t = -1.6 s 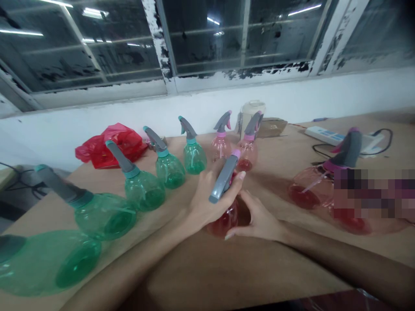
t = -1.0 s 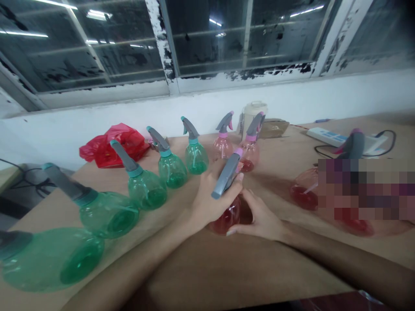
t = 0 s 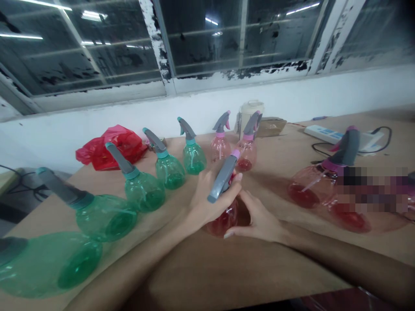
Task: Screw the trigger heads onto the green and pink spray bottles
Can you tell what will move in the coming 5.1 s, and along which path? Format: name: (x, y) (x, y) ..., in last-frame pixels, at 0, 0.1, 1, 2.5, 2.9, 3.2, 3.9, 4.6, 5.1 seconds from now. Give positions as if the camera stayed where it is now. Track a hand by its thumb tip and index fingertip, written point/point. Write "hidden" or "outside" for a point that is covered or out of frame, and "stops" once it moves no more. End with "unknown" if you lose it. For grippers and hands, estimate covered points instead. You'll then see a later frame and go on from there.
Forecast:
pink spray bottle with grey trigger head: (222, 208) (222, 207) (223, 206) (248, 182) (269, 163) (274, 160) stops
pink spray bottle with grey trigger head: (316, 181) (316, 181) (316, 181) (316, 181) (316, 181) (316, 181) (324, 178) (221, 222) (220, 232)
pink spray bottle with grey trigger head: (370, 205) (370, 205) (370, 205) (370, 205) (370, 205) (370, 205) (377, 198) (384, 201) (391, 207)
left hand: (238, 177)/(235, 179) (237, 177)/(236, 175) (237, 176)/(239, 170) (256, 191)/(243, 170) (276, 169)/(259, 155) (280, 165)/(263, 147) (355, 187)/(328, 153) (239, 240)/(225, 208) (242, 225)/(227, 181)
right hand: (225, 236)/(225, 197) (225, 234)/(225, 194) (225, 232)/(225, 193) (289, 237)/(281, 202) (405, 294)/(383, 275) outside/(398, 286) (366, 214)/(401, 191) (365, 212)/(387, 197) (393, 232)/outside

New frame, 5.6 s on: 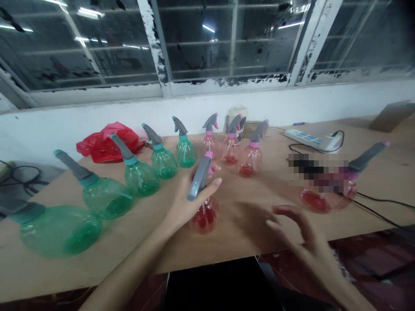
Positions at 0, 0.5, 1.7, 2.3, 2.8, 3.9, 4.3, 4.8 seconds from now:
pink spray bottle with grey trigger head: (204, 207) (204, 206) (213, 186) stops
left hand: (219, 180)/(217, 170) (215, 176)/(214, 169) (223, 158)/(223, 154) (222, 157)/(223, 156) (223, 157)/(222, 155) (222, 156)/(219, 161) (221, 158)/(224, 153) (221, 158)/(225, 155)

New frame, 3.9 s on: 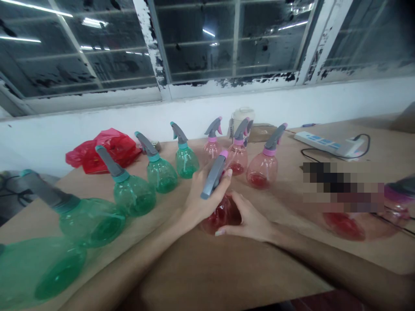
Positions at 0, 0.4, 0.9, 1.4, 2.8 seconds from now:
left hand: (230, 173)/(227, 178) (230, 175)/(232, 168) (229, 175)/(234, 170) (229, 175)/(231, 169) (228, 175)/(230, 171)

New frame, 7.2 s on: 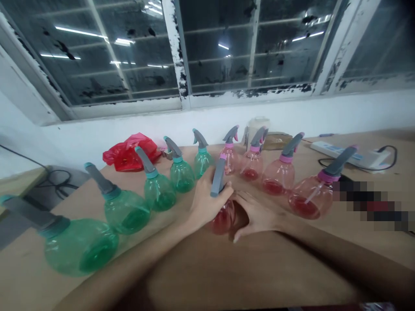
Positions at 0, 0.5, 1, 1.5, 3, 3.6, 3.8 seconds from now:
left hand: (227, 184)/(228, 174) (229, 184)/(231, 174) (229, 186)/(230, 183) (231, 182)/(231, 172) (230, 181)/(229, 173) (229, 181)/(229, 171) (229, 181)/(228, 177)
right hand: (236, 242)/(223, 198) (237, 212)/(226, 204) (235, 213)/(226, 205) (236, 213)/(226, 204) (237, 211)/(232, 194) (239, 209)/(231, 194) (239, 208)/(231, 193)

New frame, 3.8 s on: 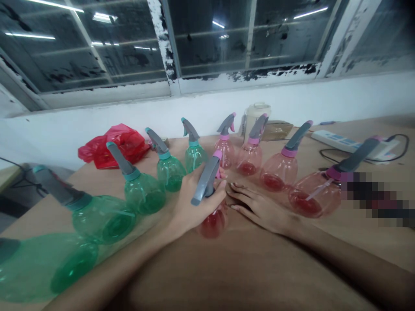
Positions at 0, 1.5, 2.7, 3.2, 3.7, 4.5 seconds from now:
pink spray bottle with grey trigger head: (211, 213) (213, 211) (213, 213) (211, 215) (215, 213) (324, 242)
left hand: (223, 183)/(222, 178) (226, 183)/(225, 176) (226, 184)/(223, 179) (225, 186)/(224, 183) (229, 183)/(227, 172) (254, 277)/(238, 222)

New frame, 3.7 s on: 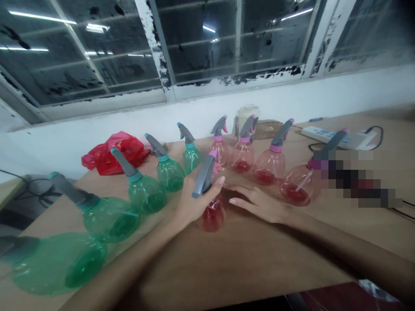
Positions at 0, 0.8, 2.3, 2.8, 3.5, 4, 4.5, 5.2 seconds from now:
pink spray bottle with grey trigger head: (211, 206) (307, 224) (355, 210) stops
green spray bottle with grey trigger head: (53, 259) (53, 259) (53, 268) (159, 271) (238, 217) (222, 208) (218, 206) (217, 201)
left hand: (221, 178)/(220, 169) (245, 255)/(231, 211) (87, 275)/(58, 261) (179, 300)/(148, 258) (253, 251)/(229, 202) (233, 234)/(219, 189) (232, 232)/(216, 186) (227, 225)/(212, 192)
right hand: (231, 204)/(223, 188) (305, 257)/(307, 212) unknown

